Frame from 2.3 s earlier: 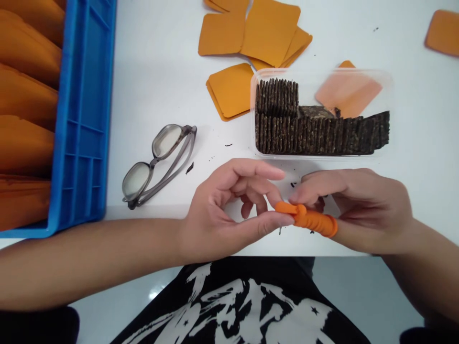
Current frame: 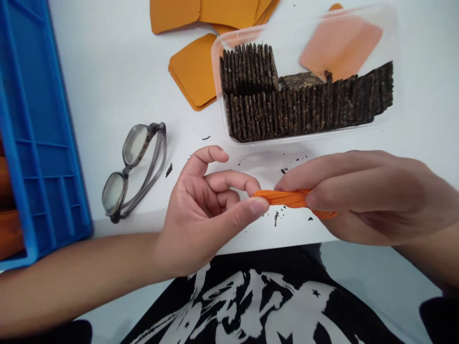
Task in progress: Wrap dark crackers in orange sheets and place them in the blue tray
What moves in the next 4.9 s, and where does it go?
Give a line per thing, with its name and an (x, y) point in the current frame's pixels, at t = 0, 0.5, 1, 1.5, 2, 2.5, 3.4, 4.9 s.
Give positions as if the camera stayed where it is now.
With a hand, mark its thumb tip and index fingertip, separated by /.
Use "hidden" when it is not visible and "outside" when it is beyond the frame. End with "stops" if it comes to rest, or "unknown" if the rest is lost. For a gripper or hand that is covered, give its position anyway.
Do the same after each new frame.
orange rubber finger cot: (282, 198) (282, 200) (280, 200) (270, 193) (275, 192) (277, 188) (271, 183) (253, 201)
left hand: (262, 200)/(227, 164) (265, 203)/(228, 169) (271, 200)/(228, 165) (261, 195)/(227, 160) (260, 193)/(220, 174) (254, 188)/(221, 164) (244, 187)/(220, 162) (269, 211)/(272, 205)

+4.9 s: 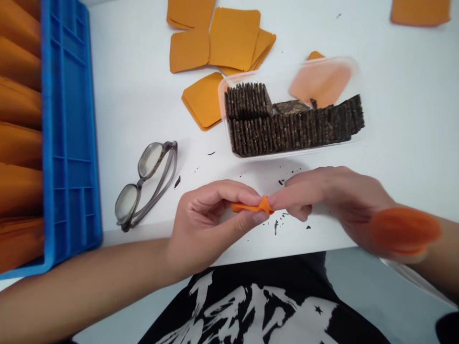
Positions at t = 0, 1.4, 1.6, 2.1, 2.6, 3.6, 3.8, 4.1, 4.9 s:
orange rubber finger cot: (254, 206) (250, 203) (250, 204) (248, 205) (251, 214) (248, 215) (245, 211) (248, 208) (255, 192)
left hand: (268, 216)/(270, 209) (266, 206)/(277, 193) (272, 213)/(277, 193) (273, 218)/(282, 192) (277, 228)/(290, 196) (279, 246)/(264, 160) (280, 246)/(252, 158) (283, 240)/(266, 169) (264, 202)/(269, 192)

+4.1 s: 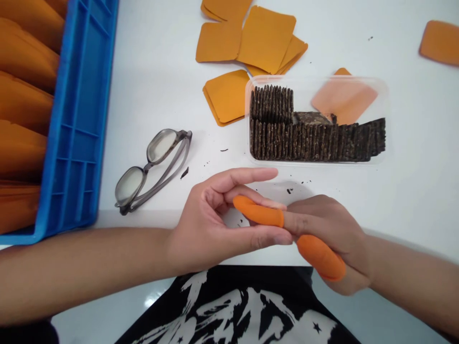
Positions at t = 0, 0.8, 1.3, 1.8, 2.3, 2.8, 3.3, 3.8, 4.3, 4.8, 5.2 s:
orange rubber finger cot: (259, 212) (271, 197) (268, 212) (272, 213) (276, 213) (273, 215) (263, 203) (257, 219) (254, 238) (278, 217) (271, 226)
left hand: (290, 250)/(285, 176) (277, 209)/(287, 200) (283, 225)/(275, 222) (285, 229)/(270, 224) (289, 245)/(275, 206) (294, 243)/(302, 207) (287, 231)/(291, 193) (288, 254)/(289, 193) (296, 273)/(307, 216) (291, 255)/(312, 207) (292, 259)/(309, 220)
right hand: (309, 260)/(254, 234) (370, 232)/(284, 204) (283, 223)/(278, 221) (289, 220)/(306, 226) (297, 219)/(306, 226) (291, 224)/(278, 225) (307, 226)/(272, 207) (299, 255)/(263, 252) (291, 246)/(260, 249) unknown

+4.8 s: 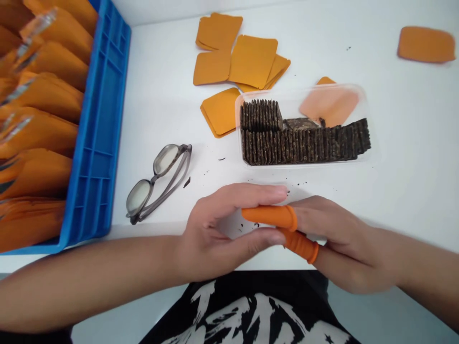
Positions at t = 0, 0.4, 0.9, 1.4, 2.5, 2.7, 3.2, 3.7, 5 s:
orange rubber finger cot: (270, 216) (265, 225) (260, 246) (258, 256) (294, 190) (298, 190) (277, 195) (277, 213) (391, 25)
left hand: (286, 253)/(296, 203) (283, 254)/(293, 215) (292, 295)/(293, 247) (295, 300)/(307, 258) (261, 234)/(272, 193) (264, 231)/(272, 199) (264, 222)/(264, 197) (272, 236)/(260, 224) (261, 227)/(255, 227)

